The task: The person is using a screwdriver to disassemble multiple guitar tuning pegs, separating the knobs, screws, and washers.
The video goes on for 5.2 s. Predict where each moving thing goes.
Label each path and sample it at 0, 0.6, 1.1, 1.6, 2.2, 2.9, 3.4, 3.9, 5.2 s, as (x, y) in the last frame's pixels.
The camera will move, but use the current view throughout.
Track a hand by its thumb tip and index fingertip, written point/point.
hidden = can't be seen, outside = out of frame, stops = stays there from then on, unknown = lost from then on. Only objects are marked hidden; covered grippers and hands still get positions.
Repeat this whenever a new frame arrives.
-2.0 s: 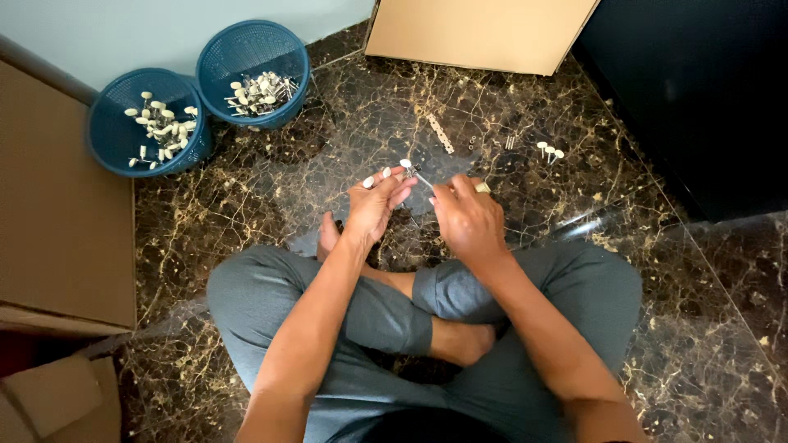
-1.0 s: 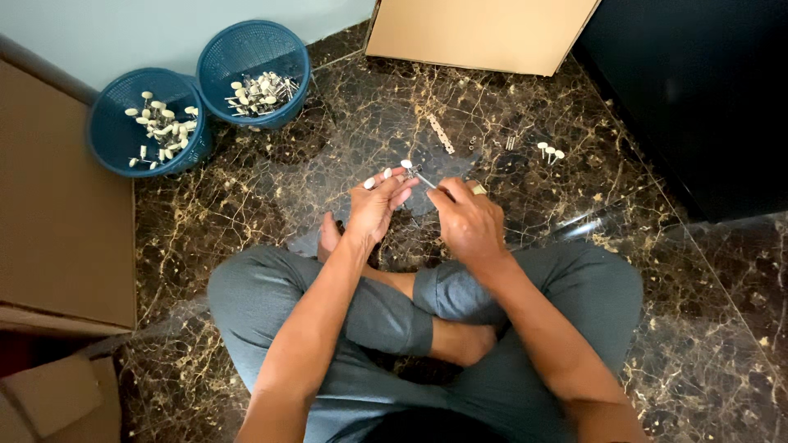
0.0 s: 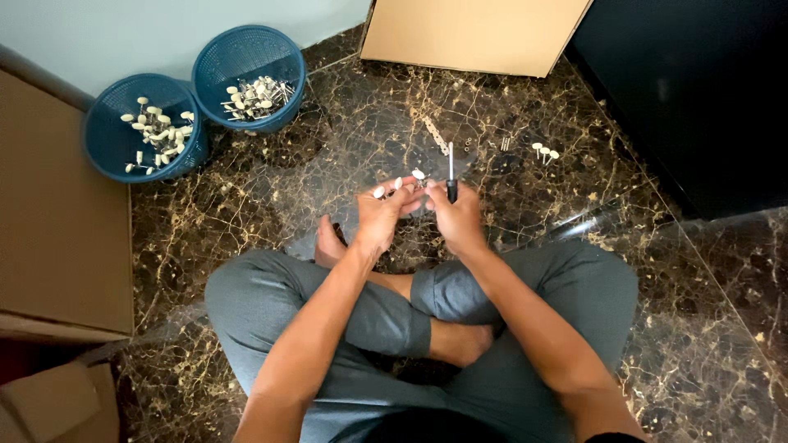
black-handled screwdriver: (452, 176) (456, 172) (443, 180) (432, 189) (434, 189) (433, 190) (440, 190) (447, 183) (432, 196)
guitar tuner plate assembly with white knobs: (401, 192) (406, 193) (386, 183) (383, 182) (384, 183) (388, 184) (385, 182) (377, 180) (328, 173)
tuning peg with white knob: (419, 176) (423, 179) (400, 163) (397, 162) (398, 164) (402, 166) (395, 165) (382, 162) (322, 152)
left hand: (416, 184)/(415, 177) (421, 188)/(420, 181) (397, 177)/(398, 169) (397, 175)/(397, 167) (397, 177)/(397, 168) (399, 178)/(399, 170) (394, 179)/(394, 170) (384, 178)/(383, 170) (329, 173)/(329, 162)
right hand: (429, 183)/(429, 196) (431, 183)/(432, 188) (447, 192)/(443, 181) (436, 199)/(439, 191) (442, 196)/(441, 197) (437, 198)/(442, 196) (444, 198)/(442, 190) (455, 197)/(452, 187) (479, 238)/(486, 245)

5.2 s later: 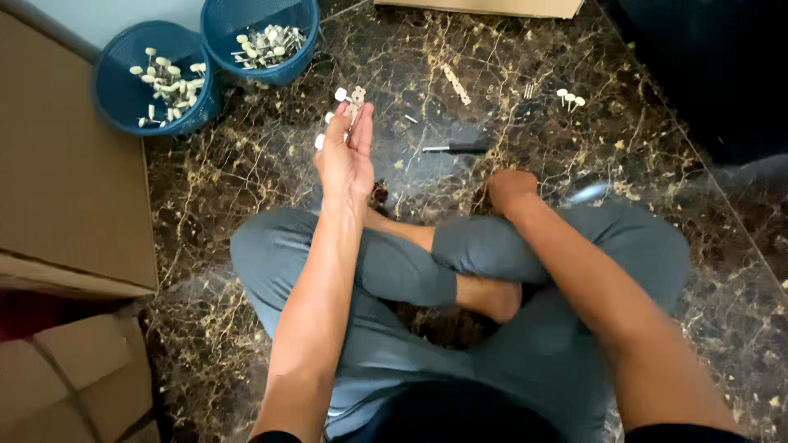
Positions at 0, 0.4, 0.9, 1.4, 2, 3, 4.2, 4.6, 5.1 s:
guitar tuner plate assembly with white knobs: (347, 118) (341, 125) (341, 124) (340, 123) (352, 126) (375, 115) (375, 110) (371, 114) (369, 116)
tuning peg with white knob: (341, 95) (336, 103) (334, 103) (332, 102) (351, 105) (374, 98) (375, 93) (372, 95) (369, 97)
left hand: (348, 117)/(347, 107) (343, 123)/(342, 112) (342, 120)/(341, 112) (340, 120)/(340, 112) (354, 119)/(354, 114) (378, 111)/(379, 108) (376, 107)/(379, 104) (376, 110)/(377, 108) (373, 112)/(374, 108)
right hand: (497, 193)/(504, 201) (504, 183)/(507, 193) (495, 198)/(502, 198) (494, 193)/(499, 198) (455, 146)/(451, 145) (387, 32)/(402, 16) (392, 33)/(406, 10) (421, 65)/(419, 64) (492, 97)/(487, 87)

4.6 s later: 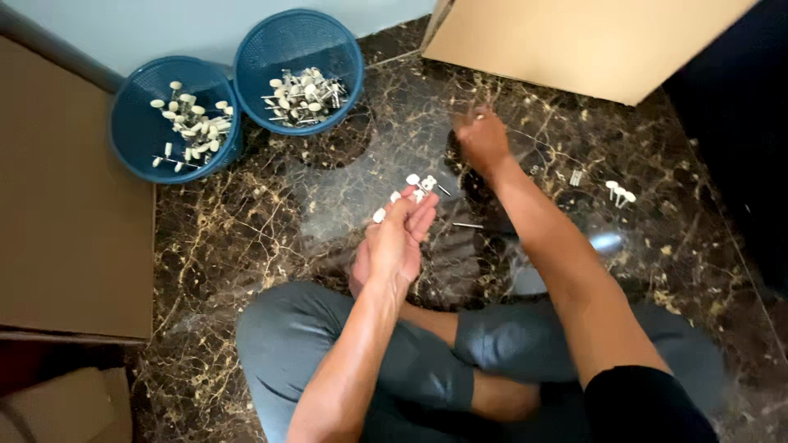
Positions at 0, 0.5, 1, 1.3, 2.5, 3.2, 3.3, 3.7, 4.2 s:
guitar tuner plate assembly with white knobs: (410, 199) (407, 200) (425, 212) (440, 214) (444, 216) (416, 211) stops
tuning peg with white knob: (414, 180) (410, 180) (433, 191) (448, 195) (453, 196) (420, 191) stops
left hand: (416, 200)/(417, 191) (413, 199)/(413, 189) (432, 209)/(430, 202) (455, 214)/(446, 204) (461, 213)/(452, 203) (430, 206)/(418, 201) stops
right hand: (466, 129)/(464, 127) (544, 193)/(541, 183) (480, 225)/(478, 210) (482, 221)/(478, 207) (474, 225)/(479, 227) (473, 191)/(470, 187) (467, 193)/(463, 188) (466, 188)/(468, 190) (446, 210)/(445, 205)

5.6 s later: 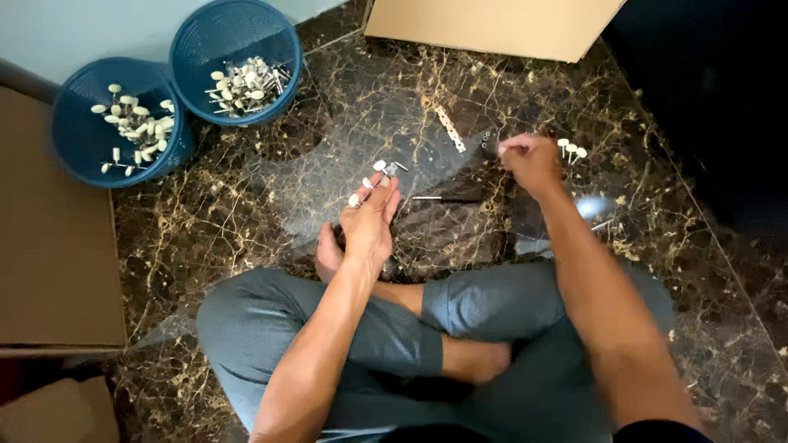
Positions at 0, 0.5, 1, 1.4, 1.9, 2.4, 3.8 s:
guitar tuner plate assembly with white knobs: (376, 186) (376, 188) (377, 187) (372, 185) (373, 186) (376, 187) (402, 192)
small metal string post: (401, 166) (401, 166) (401, 166) (401, 166) (478, 150) (547, 136) hidden
tuning peg with white knob: (379, 166) (381, 169) (383, 168) (377, 166) (378, 168) (382, 167) (408, 170)
left hand: (387, 180)/(380, 175) (387, 184)/(380, 179) (389, 184)/(383, 179) (380, 182)/(380, 177) (379, 182)/(380, 177) (382, 184)/(381, 181) (398, 178)/(404, 178)
right hand: (498, 149)/(496, 142) (488, 152)/(487, 146) (495, 148)/(495, 146) (419, 171)/(417, 166) (409, 168)/(413, 169) (545, 141)/(544, 146) (530, 136)/(523, 132)

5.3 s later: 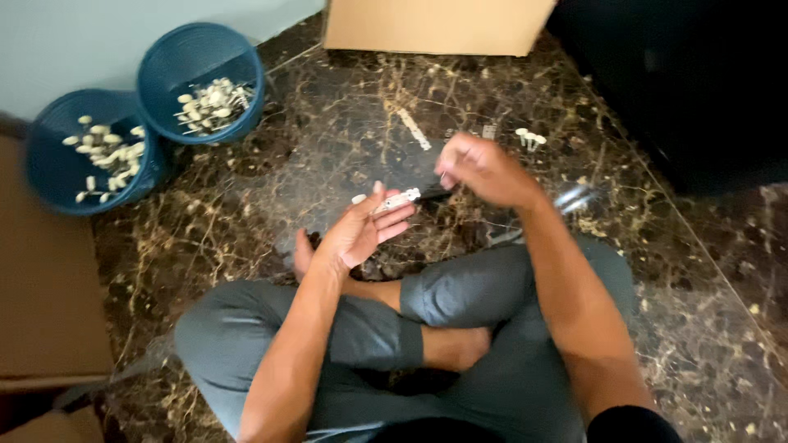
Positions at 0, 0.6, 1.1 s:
left hand: (384, 184)/(401, 193) (371, 180)/(393, 189) (362, 179)/(387, 182)
right hand: (447, 160)/(443, 164) (548, 147)/(551, 144) (549, 151)/(544, 152)

